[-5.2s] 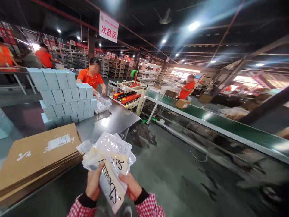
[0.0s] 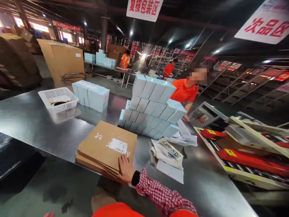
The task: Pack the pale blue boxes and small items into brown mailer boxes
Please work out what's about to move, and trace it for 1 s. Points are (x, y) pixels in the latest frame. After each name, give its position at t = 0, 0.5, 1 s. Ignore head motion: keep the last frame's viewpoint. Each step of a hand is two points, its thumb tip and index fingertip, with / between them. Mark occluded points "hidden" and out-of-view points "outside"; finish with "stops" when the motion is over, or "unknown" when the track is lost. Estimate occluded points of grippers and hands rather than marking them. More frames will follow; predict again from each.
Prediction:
brown cardboard mailer box: (108, 143) (129, 149) (217, 198)
right hand: (115, 177)/(118, 157) (153, 168)/(148, 162) (255, 212)/(241, 211)

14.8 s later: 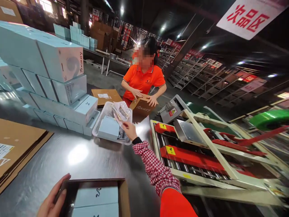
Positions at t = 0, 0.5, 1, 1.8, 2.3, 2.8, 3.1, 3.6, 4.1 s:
brown cardboard mailer box: (93, 198) (85, 212) (79, 209) (83, 206) (83, 187) (84, 171) (78, 187) (74, 213) (84, 211)
flat white printed packet: (123, 132) (121, 133) (123, 134) (96, 194) stops
small white plastic packet: hidden hidden hidden hidden hidden (109, 108) (92, 134) hidden hidden
left hand: (66, 187)/(68, 176) (52, 190)/(56, 178) (48, 192)/(50, 179) (48, 191)/(54, 180) unknown
right hand: (121, 126)/(121, 123) (121, 135)/(120, 132) (132, 137)/(128, 138) (102, 129)/(99, 128) (103, 118)/(103, 118) (109, 109)/(108, 108) (101, 135)/(97, 128) outside/(52, 215) (101, 195)/(107, 166)

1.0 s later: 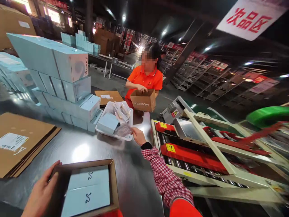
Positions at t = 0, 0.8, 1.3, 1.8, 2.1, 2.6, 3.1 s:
brown cardboard mailer box: (84, 188) (87, 184) (88, 170) (89, 157) (84, 169) (81, 188) (88, 191)
flat white printed packet: (124, 130) (98, 182) stops
small white plastic packet: hidden hidden hidden (111, 106) (96, 126) hidden hidden
right hand: (132, 132)/(128, 133) (104, 123)/(102, 122) (106, 115)/(105, 115) (111, 107)/(110, 106) (104, 127)/(100, 121) (56, 200)/(61, 192) (103, 179)/(108, 157)

